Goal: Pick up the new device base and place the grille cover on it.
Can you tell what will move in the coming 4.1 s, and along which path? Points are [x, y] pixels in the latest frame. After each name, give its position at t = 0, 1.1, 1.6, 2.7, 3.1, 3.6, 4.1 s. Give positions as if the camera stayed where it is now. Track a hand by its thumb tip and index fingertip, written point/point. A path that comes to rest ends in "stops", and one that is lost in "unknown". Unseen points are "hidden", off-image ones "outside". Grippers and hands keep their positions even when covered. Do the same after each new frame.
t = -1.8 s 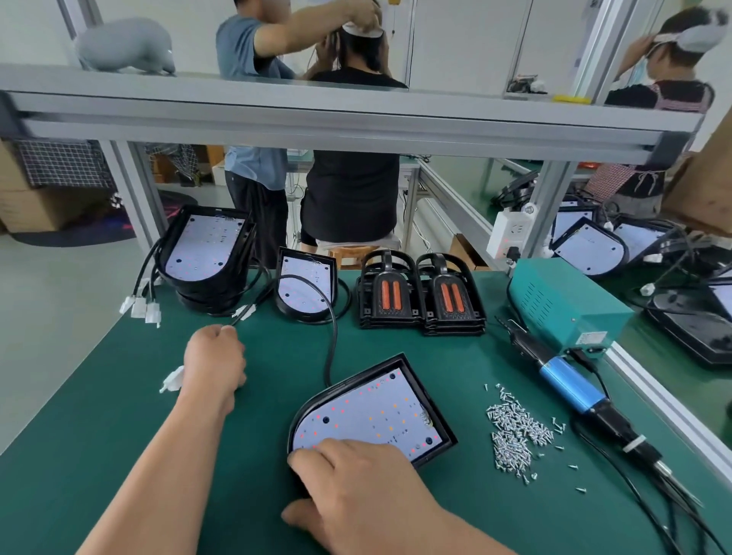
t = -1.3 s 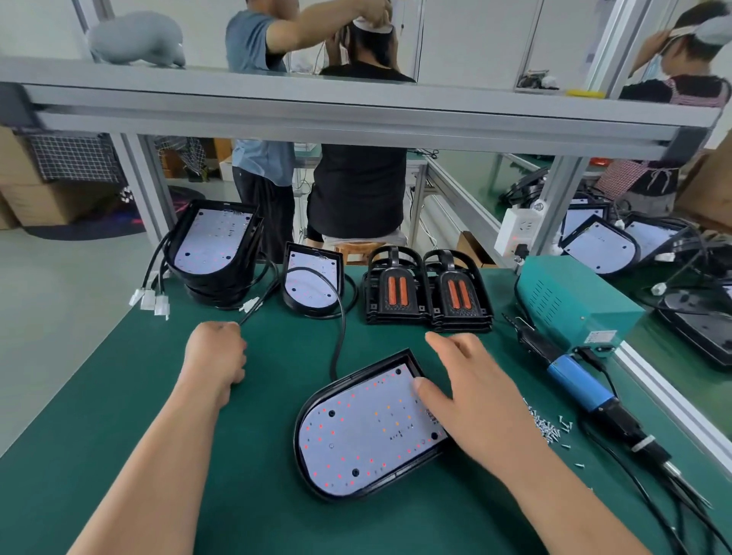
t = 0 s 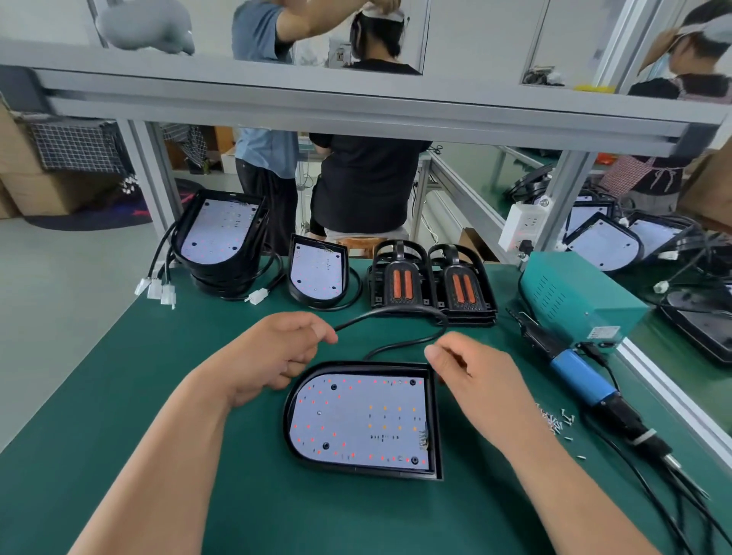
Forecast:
black device base with white LED board and cable: [366, 419] [381, 429] [384, 431] [392, 434] [389, 434] [389, 443] [391, 441]
black grille cover with two orange strips: [401, 278] [394, 272] [393, 274] [413, 317] [396, 421] [398, 440] [398, 438]
left hand: [326, 327]/[332, 341] [353, 381]/[338, 390] [354, 383]/[343, 392] [360, 375]/[355, 392] [357, 350]/[335, 383] [368, 395]/[347, 405] [374, 388]/[362, 400]
right hand: [430, 346]/[438, 360] [390, 271]/[420, 268] [375, 288]/[418, 270] [446, 359]/[432, 299] [444, 447]/[407, 381] [431, 473]/[405, 414] [431, 469]/[400, 402]

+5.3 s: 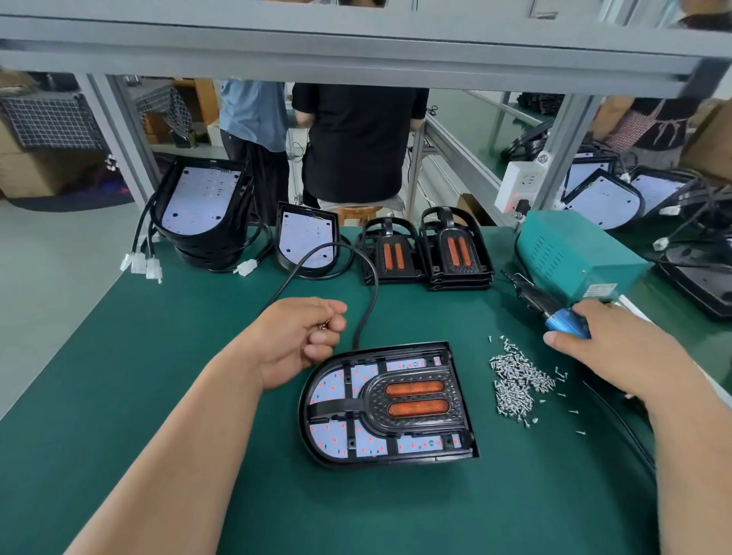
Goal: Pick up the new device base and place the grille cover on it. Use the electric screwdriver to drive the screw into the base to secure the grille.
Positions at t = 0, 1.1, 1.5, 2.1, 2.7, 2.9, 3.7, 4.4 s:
blue and black electric screwdriver: [575, 328] [569, 274] [574, 264] [513, 260] [482, 264] [477, 264] [474, 260] [474, 270]
left hand: [332, 315]/[342, 313] [348, 314]/[355, 315] [350, 306]/[350, 313] [353, 322]/[369, 320] [362, 327]/[374, 328] [364, 330]/[374, 328] [362, 332]/[370, 327] [363, 327]/[374, 323]
right hand: [548, 334]/[575, 332] [563, 245]/[543, 258] [564, 229]/[560, 246] [507, 231]/[510, 239] [470, 238]/[472, 243] [466, 236]/[468, 242] [461, 235]/[467, 236] [471, 240]/[466, 246]

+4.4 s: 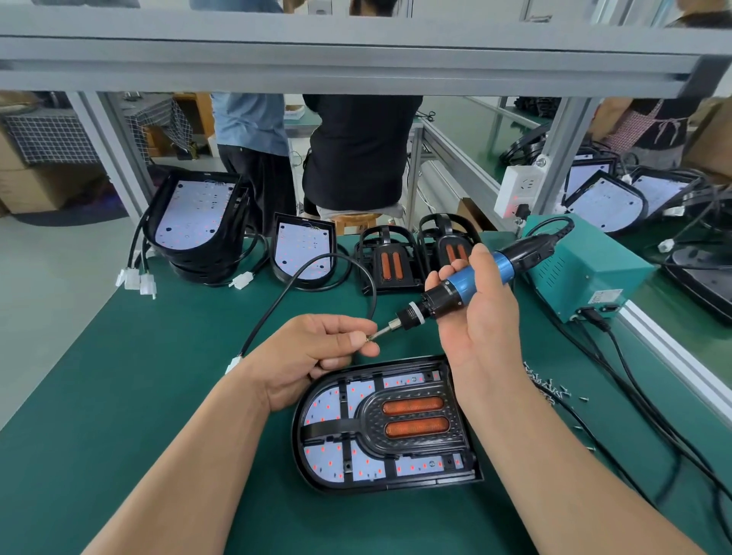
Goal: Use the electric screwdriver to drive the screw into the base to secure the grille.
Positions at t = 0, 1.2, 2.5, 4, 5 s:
blue and black electric screwdriver: [472, 280] [540, 261] [497, 273] [486, 268] [515, 280]
small silver screw: [369, 340] [431, 361] [427, 369] [430, 373] hidden
left hand: [360, 341]/[372, 336] [380, 365]/[380, 369] [383, 365]/[380, 371] [393, 373]/[374, 382] [352, 330]/[359, 335]
right hand: [470, 249]/[465, 255] [522, 232]/[522, 225] [466, 253]/[469, 231] [447, 268]/[450, 246] [504, 249]/[503, 244]

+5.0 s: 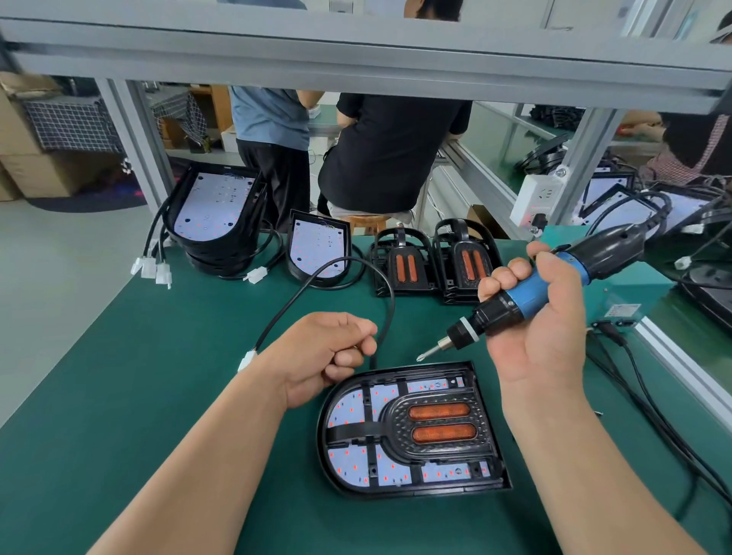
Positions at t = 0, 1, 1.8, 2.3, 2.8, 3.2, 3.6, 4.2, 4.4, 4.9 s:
blue and black electric screwdriver: [538, 288] [528, 287] [515, 289] [513, 289] [515, 291] [511, 289] [504, 288] [509, 290] [499, 290] [474, 291]
small silver screw: hidden hidden [386, 340] [387, 341] [387, 339] [387, 345] [386, 348] [380, 351] [378, 371] [375, 390]
left hand: [367, 330]/[373, 336] [372, 338]/[385, 338] [379, 343]/[389, 338] [381, 347]/[391, 341] [380, 347]/[392, 339] [381, 350]/[392, 341] [378, 353]/[388, 344] [364, 343]/[374, 355] [357, 375]/[360, 384] [355, 386]/[361, 387]
right hand: [527, 257]/[527, 251] [518, 253]/[517, 251] [529, 252]/[513, 258] [526, 254]/[513, 259] [530, 254]/[517, 261] [519, 253]/[512, 260] [509, 252]/[502, 260] [508, 255]/[503, 262] [488, 257]/[486, 258] [454, 268]/[458, 253]

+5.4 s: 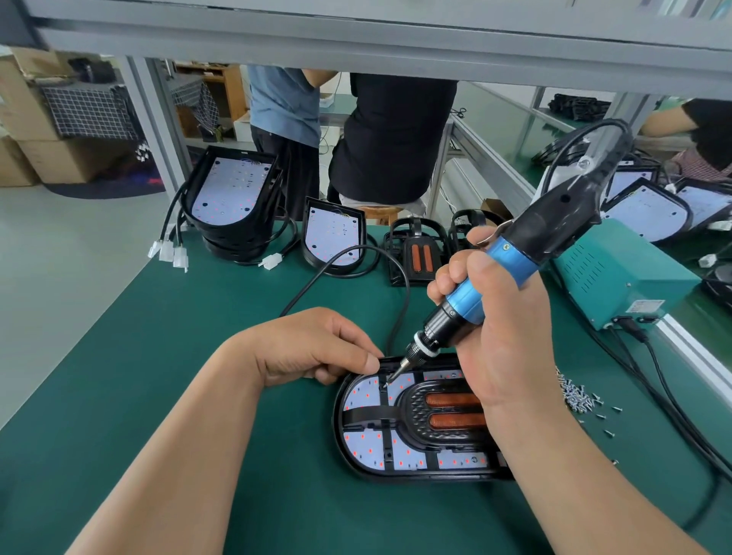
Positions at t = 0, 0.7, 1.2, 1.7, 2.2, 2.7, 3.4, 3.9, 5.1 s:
blue and black electric screwdriver: [489, 281] [469, 286] [465, 294] [520, 280] [531, 286] [532, 285] [537, 284] [530, 283] [532, 280]
left hand: [370, 372]/[376, 375] [374, 372]/[377, 372] [373, 373]/[377, 374] [355, 333]/[380, 332] [364, 327]/[381, 321] [383, 312]/[383, 327] [384, 337]/[395, 330] [385, 339]/[399, 333] [390, 339]/[397, 331]
right hand: [463, 261]/[470, 245] [425, 280]/[432, 261] [416, 300]/[418, 258] [508, 251]/[506, 235] [521, 256]/[523, 250] [520, 256]/[523, 252] [533, 250]/[532, 251] [527, 249]/[524, 252] [545, 244]/[531, 250]

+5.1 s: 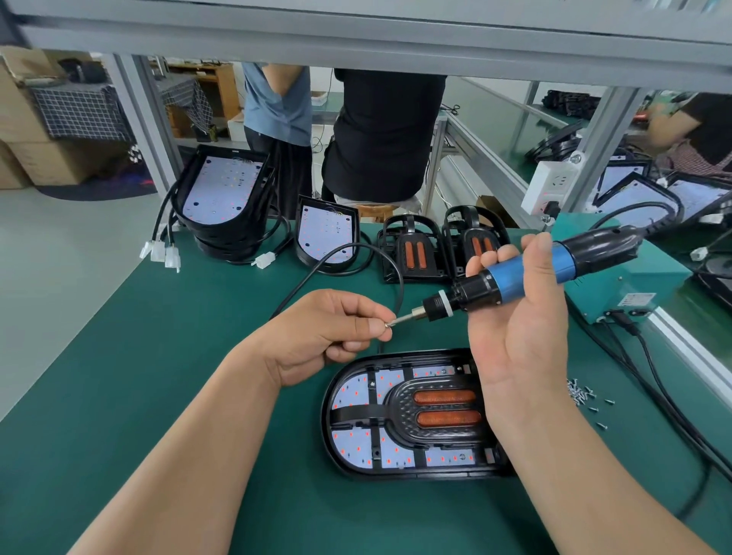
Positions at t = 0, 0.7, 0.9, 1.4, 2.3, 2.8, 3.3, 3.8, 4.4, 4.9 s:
black device base with white LED board and cable: [413, 414] [413, 414] [413, 414] [414, 413] [402, 390] [404, 399] [404, 399] [408, 393] stops
blue and black electric screwdriver: [523, 275] [509, 275] [514, 277] [513, 272] [463, 287] [448, 306] [452, 304] [514, 281] [515, 282] [526, 275]
small silver screw: [388, 325] [383, 324] [383, 321] [384, 369] [377, 422] [375, 431] stops
left hand: [383, 336]/[390, 328] [378, 332]/[386, 323] [377, 322]/[389, 318] [376, 370]/[378, 366] [370, 351]/[369, 352] [369, 354]/[369, 358] [372, 356]/[370, 357] [328, 307]/[348, 284] [336, 287]/[341, 280] [358, 286]/[366, 292]
right hand: [534, 238]/[522, 245] [504, 247]/[500, 252] [514, 248]/[505, 252] [494, 243]/[493, 237] [423, 286]/[421, 256] [398, 318]/[401, 289] [408, 311]/[399, 270] [499, 249]/[497, 238] [499, 252]/[500, 240] [529, 236]/[524, 238]

